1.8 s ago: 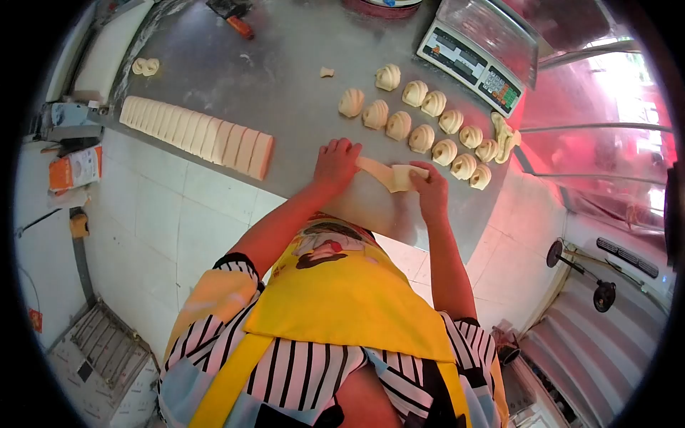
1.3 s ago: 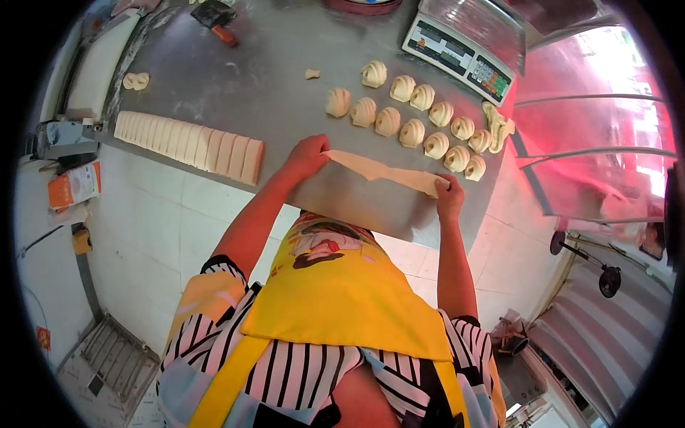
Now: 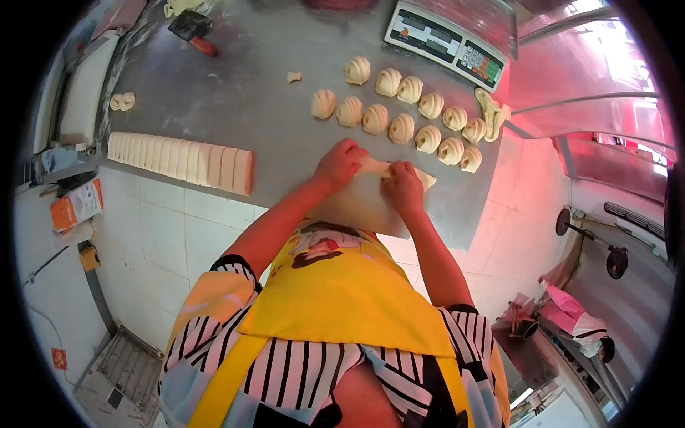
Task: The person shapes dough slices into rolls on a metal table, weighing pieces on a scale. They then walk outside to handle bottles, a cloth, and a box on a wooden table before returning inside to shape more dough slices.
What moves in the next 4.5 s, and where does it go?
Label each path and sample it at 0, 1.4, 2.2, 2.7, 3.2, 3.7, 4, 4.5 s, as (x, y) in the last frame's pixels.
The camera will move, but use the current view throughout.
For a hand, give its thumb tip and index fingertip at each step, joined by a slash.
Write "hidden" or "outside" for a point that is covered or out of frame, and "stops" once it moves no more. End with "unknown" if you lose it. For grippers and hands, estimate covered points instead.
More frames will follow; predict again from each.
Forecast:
dough slice shaped into a roll: (385, 169) (383, 169) (397, 176) (358, 168) (362, 166) (367, 179) (395, 143) (467, 12)
left hand: (358, 164)/(363, 155) (364, 162)/(362, 156) (361, 171)/(363, 164) (357, 162)/(355, 159) (350, 156)/(343, 145) (359, 181)/(361, 165) (339, 150)/(335, 138) (292, 139)/(291, 135)
right hand: (388, 179)/(393, 172) (390, 180)/(393, 175) (418, 182)/(427, 175) (364, 163)/(366, 159) (376, 171)/(373, 159) (365, 185)/(366, 166) (397, 140)/(402, 132) (471, 8)/(475, 3)

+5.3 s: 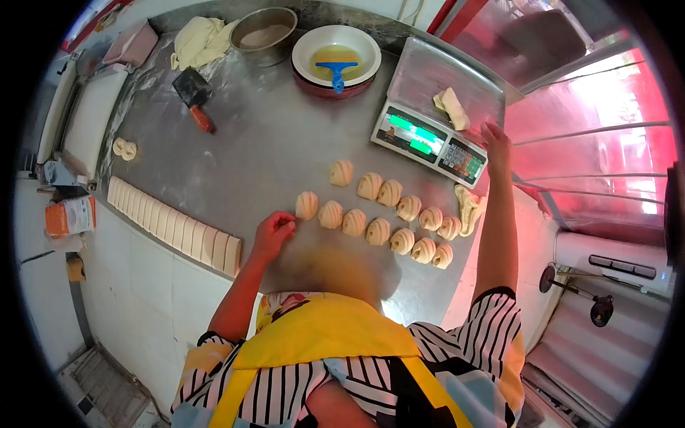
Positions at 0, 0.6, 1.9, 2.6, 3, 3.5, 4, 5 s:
dough slice shaped into a roll: (452, 108) (451, 106) (264, 177) (274, 189) (274, 189) (274, 189) (274, 189) (287, 185)
tapered dough strip: (174, 61) (174, 61) (174, 61) (165, 79) (173, 116) (198, 135) (178, 123) (178, 123)
left hand: (291, 223)/(292, 220) (285, 224)/(285, 221) (152, 98)/(152, 94) (153, 75)/(156, 76) (144, 97)/(152, 86) (172, 131)/(180, 124) (208, 165)/(219, 165) (247, 175)/(243, 172)
right hand: (484, 126)/(482, 125) (448, 107)/(453, 105) (249, 175)/(253, 166) (186, 126)/(191, 106) (156, 111)/(162, 101) (206, 109)/(210, 113) (202, 177)/(214, 167) (270, 175)/(271, 174)

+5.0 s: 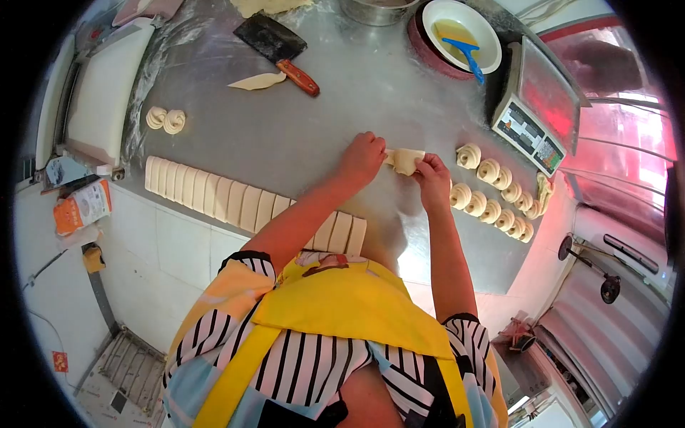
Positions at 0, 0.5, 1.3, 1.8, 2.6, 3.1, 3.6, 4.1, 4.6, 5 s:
dough slice shaped into a roll: (406, 160) (387, 159) (377, 164) (386, 161) (402, 202) (428, 240) (437, 250) (467, 255) (475, 267) (467, 264)
left hand: (384, 154)/(379, 150) (366, 157)/(365, 152) (367, 155)/(365, 150) (372, 170)/(367, 151) (404, 216)/(402, 202) (438, 255)/(440, 246) (439, 272)/(451, 267) (475, 279)/(476, 273) (482, 294)/(484, 284) (478, 280)/(479, 273)
right hand: (419, 159)/(417, 157) (396, 159)/(395, 156) (381, 167)/(380, 153) (390, 162)/(390, 139) (413, 229)/(416, 215) (450, 266)/(442, 262) (455, 279)/(452, 268) (477, 305)/(489, 297) (496, 301)/(501, 292) (474, 317)/(492, 298)

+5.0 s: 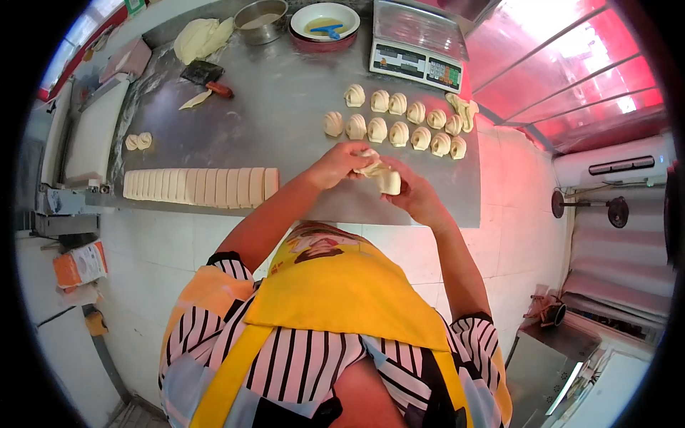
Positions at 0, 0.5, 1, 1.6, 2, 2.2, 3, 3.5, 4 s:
dough slice shaped into a roll: (381, 174) (370, 159) (366, 164) (375, 159) (374, 159) (368, 156) (345, 187) stops
left hand: (372, 159)/(376, 157) (357, 153)/(360, 146) (358, 160)/(365, 158) (362, 154)/(365, 142) (366, 158)/(373, 154) (359, 152)/(365, 145) (342, 183)/(336, 178) stops
right hand: (388, 199)/(385, 158) (377, 162)/(378, 160) (369, 168)/(369, 162) (379, 147)/(375, 147) (385, 145)/(374, 152) (384, 149)/(371, 153) (349, 186)/(355, 182) (354, 187)/(359, 181) (351, 180)/(351, 185)

